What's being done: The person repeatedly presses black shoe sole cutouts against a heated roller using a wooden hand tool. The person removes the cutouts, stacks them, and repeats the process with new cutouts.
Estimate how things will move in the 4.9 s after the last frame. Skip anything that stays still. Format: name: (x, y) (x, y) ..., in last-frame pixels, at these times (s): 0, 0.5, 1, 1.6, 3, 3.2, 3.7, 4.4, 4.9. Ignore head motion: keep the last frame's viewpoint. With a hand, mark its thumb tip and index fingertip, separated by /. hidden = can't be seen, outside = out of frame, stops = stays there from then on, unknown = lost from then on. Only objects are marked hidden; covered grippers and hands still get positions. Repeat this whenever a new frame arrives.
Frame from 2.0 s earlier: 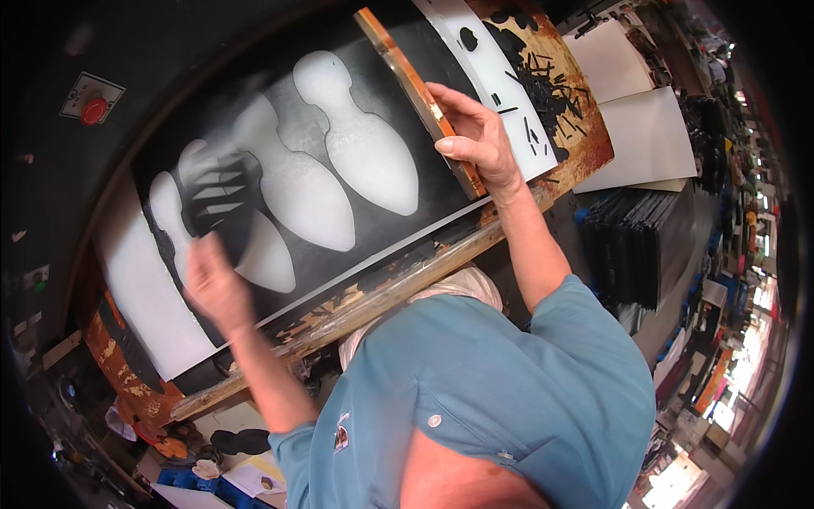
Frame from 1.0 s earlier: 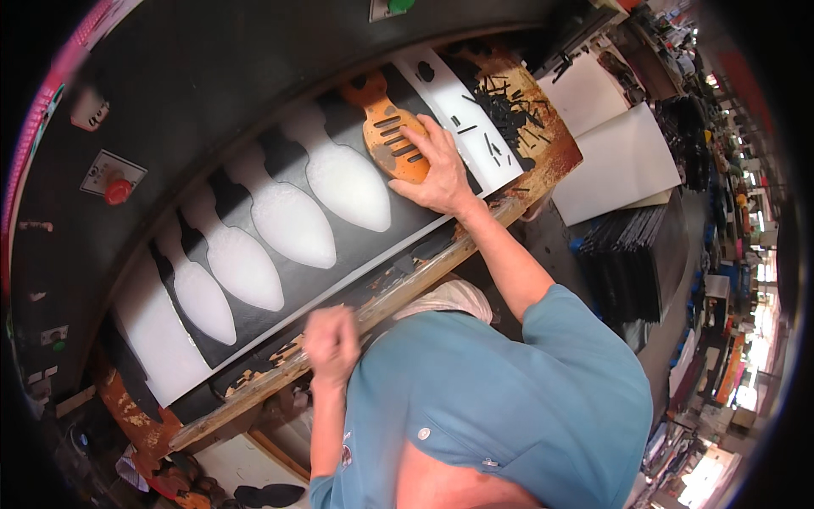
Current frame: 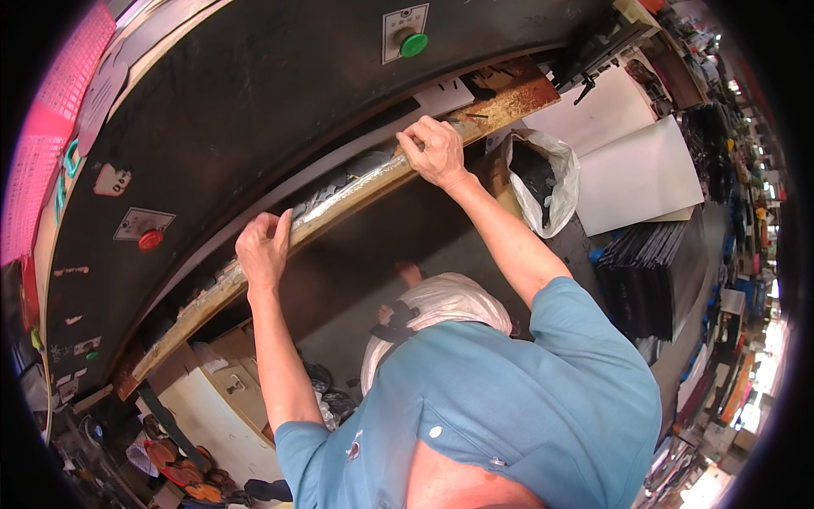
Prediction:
orange sole-shaped cutting die: (373, 99) (373, 99) (393, 136) (407, 132) (507, 75) (454, 109) (422, 132) (416, 130) (413, 133)
sliding press table with white board: (337, 191) (333, 188) (340, 254) (344, 242) stops
black slotted sole cutout: hidden hidden hidden (329, 131) (475, 66) (414, 99) hidden hidden hidden
left hand: (287, 212)/(275, 224) (297, 222)/(284, 236) (342, 294)/(334, 303) (347, 174)/(340, 150) (338, 177)/(334, 154) (340, 177)/(334, 155) (336, 175)/(334, 154) stops
right hand: (402, 135)/(410, 140) (407, 145)/(414, 148) (396, 190)/(411, 144) (393, 166)/(386, 124) (547, 98)/(475, 59) (473, 97)/(428, 93) (428, 129)/(431, 114) (429, 154)/(434, 134) (438, 133)/(440, 131)

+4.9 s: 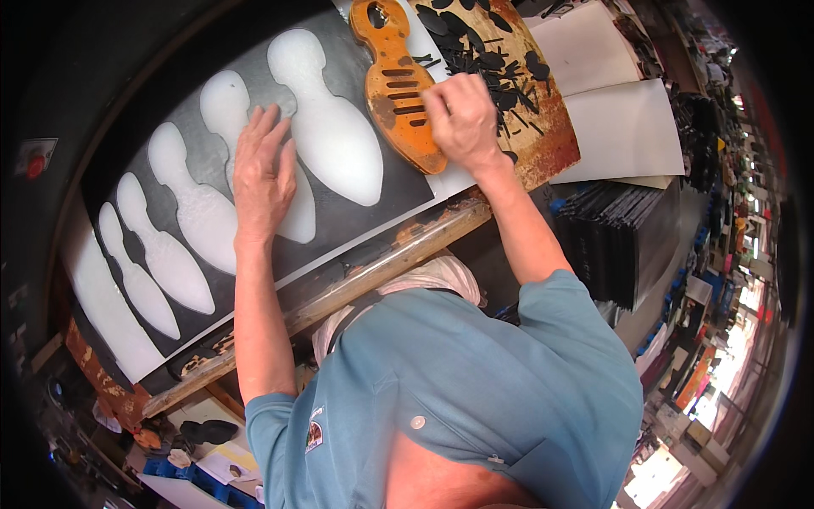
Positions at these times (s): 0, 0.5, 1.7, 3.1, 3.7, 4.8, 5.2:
orange sole-shaped cutting die: (396, 83) (392, 62) (312, 110) (338, 116) (364, 131) (271, 164) (287, 176)
large black rubber sheet: (219, 163) (219, 163) (219, 163) (236, 176) (230, 214) (234, 203) (236, 193)
black slotted sole cutout: hidden hidden (95, 321) (101, 345) stops
left hand: (287, 144)/(288, 119) (291, 142)/(282, 117) (104, 351)/(98, 352) (293, 273)/(276, 245) (340, 358)/(340, 344) (171, 322)/(160, 313) (142, 299)/(142, 304)
right hand: (434, 94)/(437, 92) (388, 134)/(417, 67) (342, 179)/(335, 122) (348, 156)/(347, 102) (387, 186)/(377, 115) (297, 240)/(288, 184) (390, 115)/(415, 89)

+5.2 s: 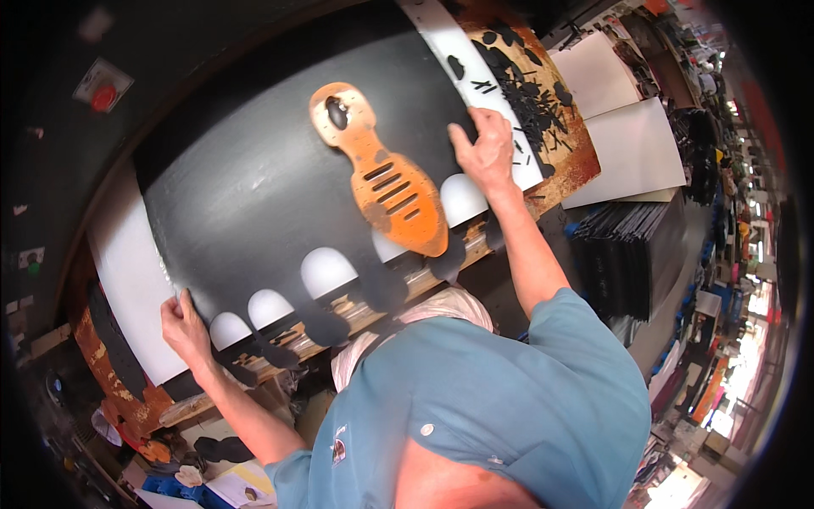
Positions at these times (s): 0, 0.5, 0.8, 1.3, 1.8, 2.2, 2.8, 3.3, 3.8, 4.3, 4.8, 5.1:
orange sole-shaped cutting die: (376, 168) (376, 168) (371, 153) (173, 209) (167, 213) (190, 247) (190, 247) (190, 247) (190, 247) (177, 226) (182, 215) (197, 205)
large black rubber sheet: (312, 185) (295, 214) (292, 211) (295, 177) (316, 184) stops
sliding press table with white board: (337, 223) (337, 223) (337, 223) (337, 223) (337, 223) (323, 222) (325, 222) (290, 238) (274, 254) (252, 268) stops
black slotted sole cutout: hidden hidden hidden hidden hidden hidden hidden hidden hidden hidden (187, 230) (131, 286)
left hand: (182, 292)/(178, 299) (189, 300)/(186, 304) (193, 291)/(182, 287) (191, 293)/(178, 280) (187, 298)/(175, 286) (289, 332)/(289, 340) (285, 313)/(282, 326) (306, 297)/(294, 300) (311, 314)/(304, 314) (208, 301)/(190, 282) (220, 269)/(221, 262) (141, 343)/(145, 339)
right hand: (455, 129)/(474, 109) (418, 199)/(429, 146) (393, 231)/(379, 166) (197, 273)/(182, 217) (189, 277)/(172, 225) (334, 151)/(338, 153) (436, 182)/(440, 190) (412, 212)/(422, 216) (272, 238)/(269, 208) (206, 285)/(186, 225) (205, 256)/(198, 199) (224, 248)/(212, 188)

